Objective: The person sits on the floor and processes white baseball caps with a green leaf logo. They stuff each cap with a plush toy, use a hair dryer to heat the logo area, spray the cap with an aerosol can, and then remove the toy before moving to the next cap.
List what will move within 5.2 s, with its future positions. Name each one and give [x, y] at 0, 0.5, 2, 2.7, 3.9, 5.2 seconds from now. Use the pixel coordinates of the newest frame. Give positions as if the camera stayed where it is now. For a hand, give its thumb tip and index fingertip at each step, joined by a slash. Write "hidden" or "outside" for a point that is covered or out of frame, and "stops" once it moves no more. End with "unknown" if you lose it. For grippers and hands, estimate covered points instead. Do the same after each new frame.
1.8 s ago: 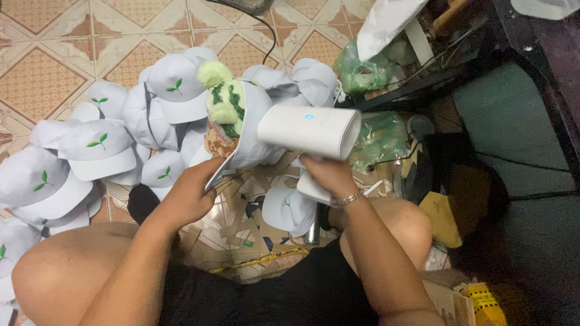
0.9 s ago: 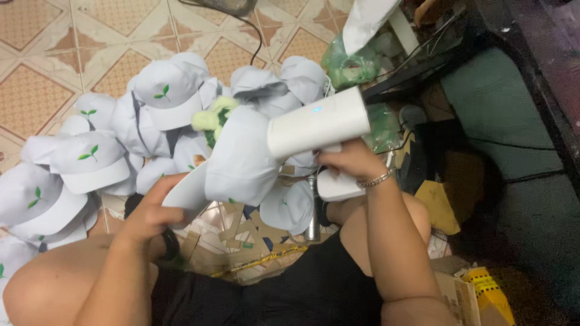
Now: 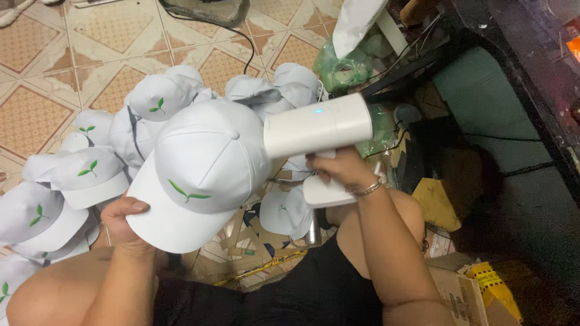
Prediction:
white cap with green leaf logo: [201, 172] [196, 166] [199, 150] [200, 154] [210, 155] [212, 156]
green plush toy: hidden hidden hidden [152, 154] [177, 144] [177, 144]
white hair dryer: [319, 132] [299, 136] [265, 167] [255, 169] [245, 170] [256, 163]
left hand: [138, 205]/[169, 169] [147, 196]/[173, 166] [165, 184]/[183, 154] [196, 180]/[193, 161] [215, 196]/[213, 171] [211, 198]/[215, 164]
right hand: [310, 163]/[311, 153] [296, 162]/[301, 160] [273, 180]/[273, 177] [274, 180]/[277, 164] [272, 185]/[272, 164] [273, 175]/[275, 159]

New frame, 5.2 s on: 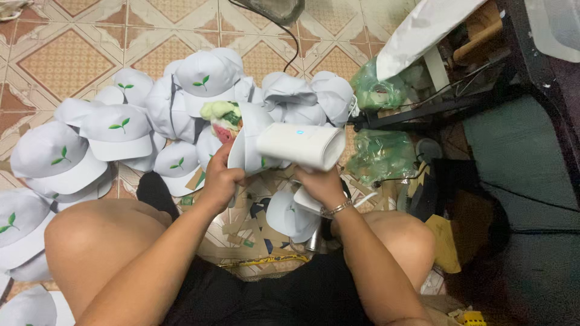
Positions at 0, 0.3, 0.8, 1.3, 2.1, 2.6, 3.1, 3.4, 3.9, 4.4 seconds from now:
white cap with green leaf logo: [251, 138] [248, 141] [251, 131] [238, 132] [193, 127] [175, 121] [195, 122] [209, 128] [239, 127] [228, 117]
green plush toy: [222, 118] [221, 113] [222, 98] [203, 95] hidden hidden hidden hidden hidden hidden
white hair dryer: [302, 151] [307, 150] [325, 143] [326, 144] [299, 159] [240, 205] [231, 209] [240, 217] stops
silver aerosol can: [314, 240] [314, 240] [314, 240] [314, 240] [314, 240] [314, 240] [314, 240] [321, 218] [331, 185] [351, 197]
left hand: [241, 176]/[251, 146] [243, 172]/[248, 142] [231, 172]/[238, 134] [202, 166]/[227, 132] [152, 156]/[169, 120] [141, 146]/[149, 113] [163, 147]/[173, 119] [177, 149]/[188, 125] [199, 137]/[216, 121] [190, 145]/[201, 115]
right hand: [299, 170]/[303, 156] [301, 167]/[305, 157] [311, 161]/[316, 152] [313, 164]/[316, 160] [286, 176]/[294, 179] [246, 219]/[249, 203] [245, 229]/[239, 211] [313, 177]/[314, 179] [321, 188]/[341, 192] [354, 188]/[390, 151]

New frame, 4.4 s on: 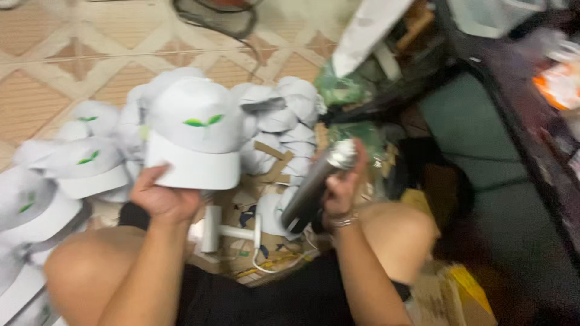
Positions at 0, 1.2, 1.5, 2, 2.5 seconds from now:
white cap with green leaf logo: [194, 131] [106, 128] [89, 128] [87, 127] [93, 130]
silver aerosol can: [317, 186] [142, 229] [57, 222] [92, 226] [108, 205]
left hand: [159, 164]/[166, 133] [65, 170]/[74, 129] [47, 179]/[54, 136] [40, 184]/[54, 131] [41, 189]/[54, 122]
right hand: [327, 180]/[355, 140] [184, 158]/[179, 110] [151, 153]/[122, 112] [177, 152]/[158, 112] [168, 114]/[142, 54]

